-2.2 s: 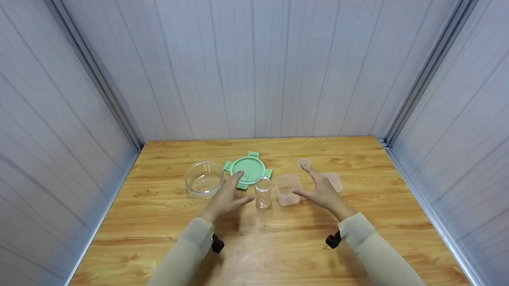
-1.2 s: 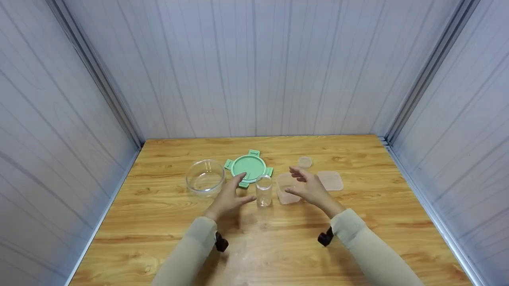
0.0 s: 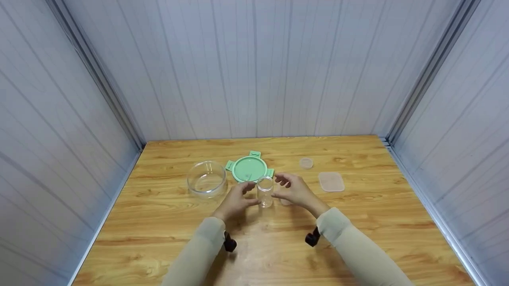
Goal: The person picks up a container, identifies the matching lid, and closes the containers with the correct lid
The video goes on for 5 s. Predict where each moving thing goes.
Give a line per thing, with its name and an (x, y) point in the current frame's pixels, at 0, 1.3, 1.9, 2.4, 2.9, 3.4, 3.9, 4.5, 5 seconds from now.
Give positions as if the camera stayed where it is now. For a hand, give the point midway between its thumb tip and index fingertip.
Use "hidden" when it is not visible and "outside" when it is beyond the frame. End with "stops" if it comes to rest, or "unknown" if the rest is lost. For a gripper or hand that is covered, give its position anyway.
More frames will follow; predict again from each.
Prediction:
small clear cylindrical jar: (266, 192) (265, 192) (269, 198) (274, 208) (277, 216) (278, 221) (279, 223) stops
left hand: (257, 190) (261, 192) (264, 198) (269, 208) (271, 217) (273, 223) stops
right hand: (270, 183) (264, 186) (269, 191) (275, 201) (277, 210) (280, 215) (282, 218) (281, 219) (286, 201)

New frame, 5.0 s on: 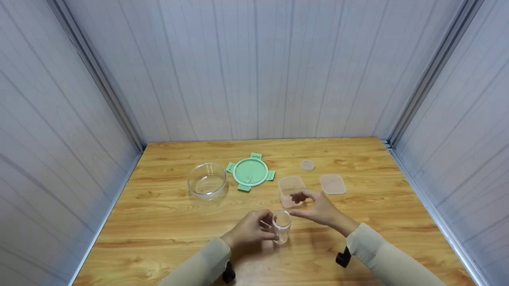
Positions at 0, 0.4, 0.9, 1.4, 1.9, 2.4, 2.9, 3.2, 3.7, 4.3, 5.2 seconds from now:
right hand: (287, 203) (293, 192) (300, 183) (305, 178) (307, 176) (307, 172) (305, 166) (305, 162) (307, 157) (305, 152) (307, 155)

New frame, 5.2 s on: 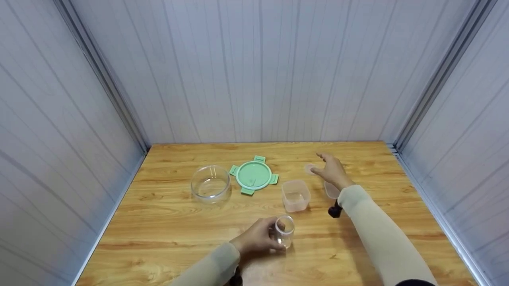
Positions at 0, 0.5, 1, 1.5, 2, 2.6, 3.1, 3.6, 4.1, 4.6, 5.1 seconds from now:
right hand: (311, 159) (311, 167) (310, 167) (309, 166) (308, 166) (307, 168) (306, 166) (308, 167) (311, 167) (309, 169) (306, 170)

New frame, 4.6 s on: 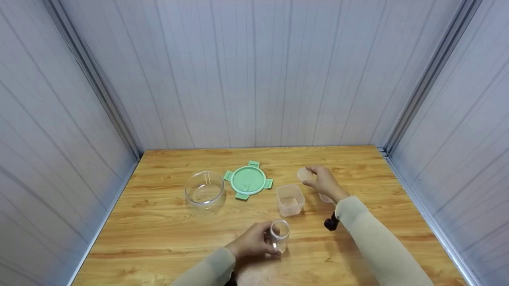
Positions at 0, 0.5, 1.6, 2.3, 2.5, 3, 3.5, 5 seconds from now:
small round translucent lid: (305, 175) (302, 177) (299, 183) (294, 190) (293, 193) (290, 201) (287, 214) (281, 226)
right hand: (302, 173) (300, 175) (296, 182) (290, 190) (289, 193) (285, 201) (282, 215) (276, 227)

